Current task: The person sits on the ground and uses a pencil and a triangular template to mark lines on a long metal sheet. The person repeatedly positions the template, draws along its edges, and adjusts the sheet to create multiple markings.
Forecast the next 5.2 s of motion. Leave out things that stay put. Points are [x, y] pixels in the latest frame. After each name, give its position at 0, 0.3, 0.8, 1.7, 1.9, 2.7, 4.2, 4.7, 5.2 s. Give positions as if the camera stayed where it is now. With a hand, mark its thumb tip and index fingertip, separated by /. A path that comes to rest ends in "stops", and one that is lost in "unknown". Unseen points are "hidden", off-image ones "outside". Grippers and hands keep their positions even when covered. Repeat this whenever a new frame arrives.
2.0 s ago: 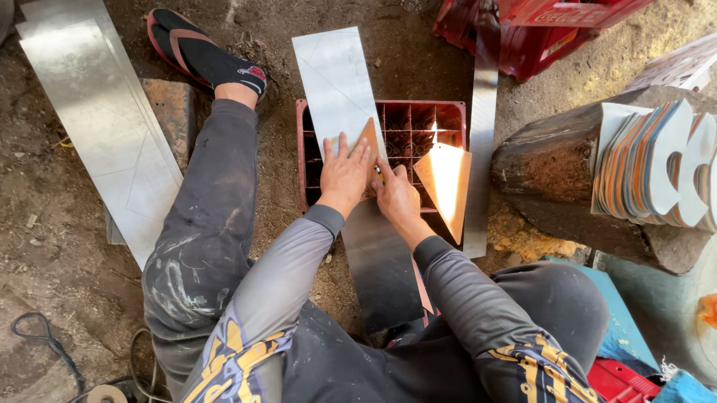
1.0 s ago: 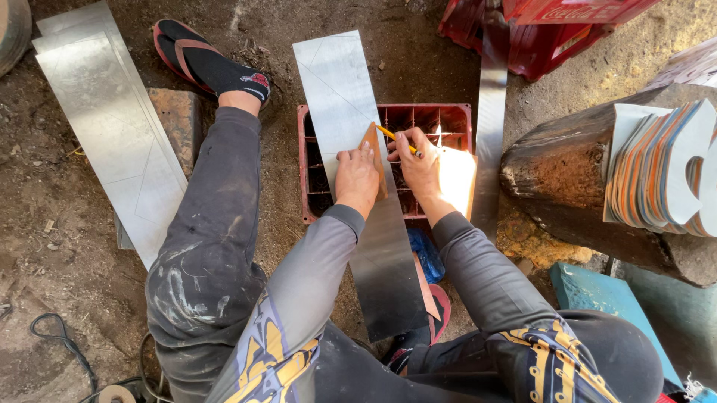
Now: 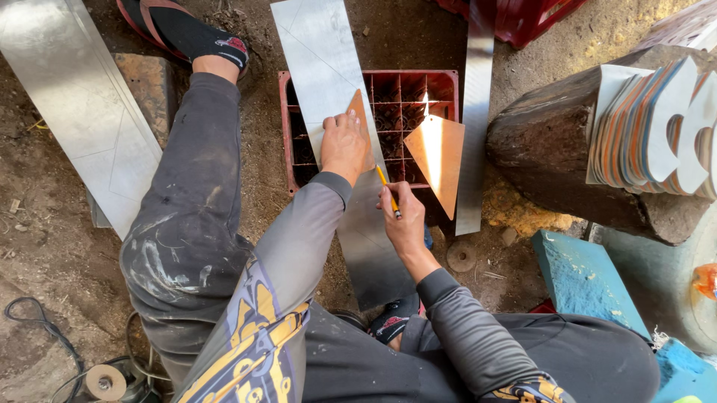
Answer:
yellow pencil: [388, 190] [376, 195] [377, 195] [356, 219] [355, 218] [412, 96] [361, 85] [434, 249] [440, 259]
brown triangular template: [355, 129] [356, 129] [357, 128] [357, 127] [357, 127] [346, 138] [351, 145] [342, 206] [346, 202]
left hand: [352, 143]/[356, 116] [352, 144]/[357, 117] [353, 143]/[357, 118] [354, 146]/[357, 117] [363, 153]/[357, 117] [354, 129]/[350, 114] [360, 140]/[351, 114] [345, 217]/[337, 184] [334, 215]/[327, 218]
right hand: [382, 188]/[386, 188] [370, 192]/[374, 192] [372, 194]/[376, 193] [348, 211]/[353, 209] [348, 209]/[353, 207] [407, 100]/[409, 97] [353, 86]/[363, 85] [429, 249]/[426, 250] [428, 259]/[430, 254]

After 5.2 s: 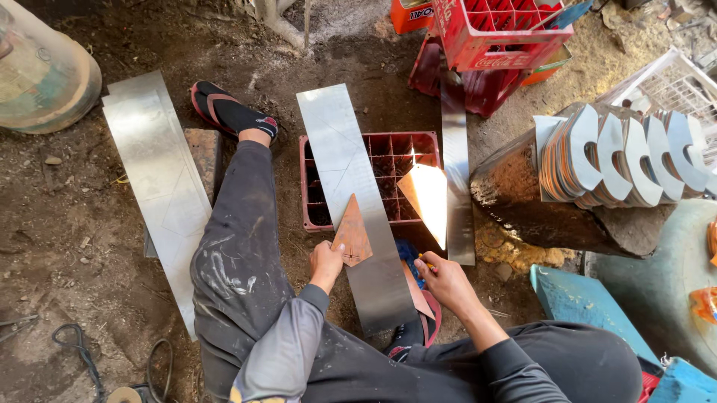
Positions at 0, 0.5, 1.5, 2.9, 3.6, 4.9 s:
long metal sheet with pencil marks: [356, 209] [356, 209] [356, 205] [167, 225] [164, 172] [164, 172]
yellow pencil: [427, 264] [456, 257] [474, 262] [456, 259] [525, 248] [579, 228]
brown triangular template: [352, 234] [426, 256] [446, 254] [428, 253] [501, 251] [545, 229]
left hand: [342, 244]/[336, 249] [384, 267]/[389, 268] [345, 247]/[348, 254] [161, 273]/[161, 276] [289, 230]/[275, 212] [467, 219]/[472, 220]
right hand: [416, 262]/[420, 263] [440, 253]/[436, 252] [458, 254]/[456, 252] [436, 250]/[441, 245] [514, 243]/[518, 242] [563, 228]/[569, 226]

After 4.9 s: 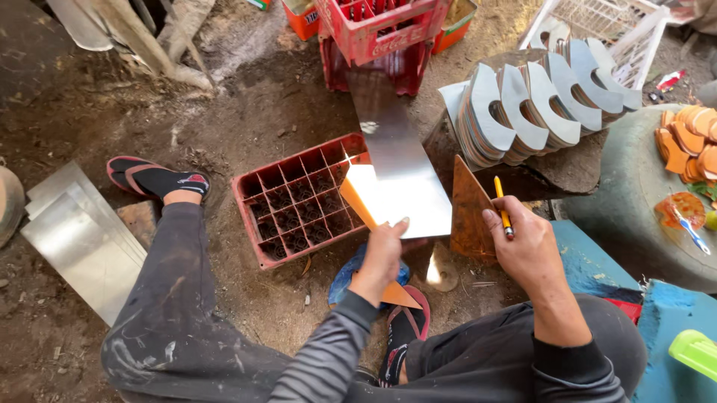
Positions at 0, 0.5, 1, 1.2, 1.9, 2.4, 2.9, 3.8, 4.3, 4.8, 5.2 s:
long plain metal sheet: [398, 157] [332, 194] [339, 215] [340, 214] [316, 212] [309, 211] [324, 226] [342, 219] [337, 211] [321, 210] [331, 207]
yellow pencil: [503, 206] [460, 208] [427, 225] hidden hidden hidden hidden hidden hidden hidden hidden
brown triangular template: [472, 215] [433, 225] [409, 239] [426, 243] [421, 270] [405, 285] [407, 287] [412, 290] stops
left hand: [406, 217]/[414, 215] [306, 302]/[315, 304] [319, 285]/[321, 290] [317, 271]/[318, 283] [296, 263]/[300, 282] [305, 267]/[313, 278] [347, 283]/[357, 287] [306, 160]/[299, 140] [237, 136]/[214, 123] [220, 142]/[196, 126] [212, 279]/[189, 265]
right hand: [486, 210]/[494, 205] [444, 215]/[453, 206] [420, 228]/[425, 221] [433, 231]/[439, 226] [427, 259]/[428, 256] [409, 267]/[415, 265] [379, 243]/[386, 252] [411, 236]/[421, 248] [414, 233]/[426, 245] [397, 231]/[409, 244] [382, 239]/[388, 244]

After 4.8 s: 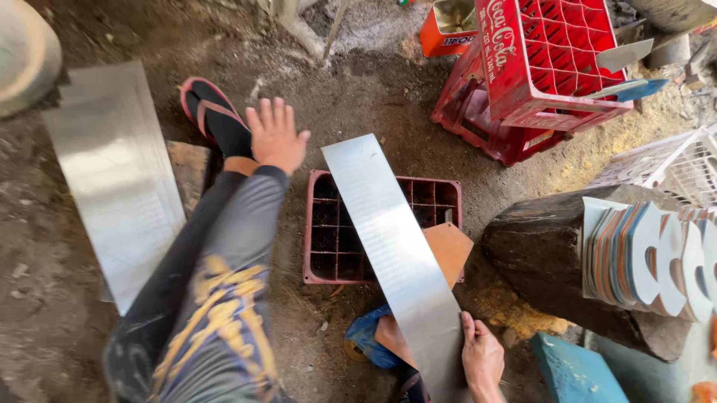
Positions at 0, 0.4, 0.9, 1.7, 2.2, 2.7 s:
long plain metal sheet: [401, 263] [424, 273] [437, 280] [426, 302] [429, 265] [429, 265]
yellow pencil: hidden hidden hidden hidden [564, 362] [497, 328]
copper kite-shaped template: [448, 251] [448, 251] [448, 251] [457, 261] [475, 354] [437, 379]
left hand: [308, 130]/[288, 101] [259, 305]/[230, 271] outside [371, 356]/[353, 345] [362, 339]/[356, 336] [409, 379]/[405, 366]
right hand: [467, 314]/[468, 328] [443, 311]/[443, 317] [449, 324]/[450, 326] [462, 306]/[461, 304] [552, 369]/[553, 362] [487, 335]/[484, 326]

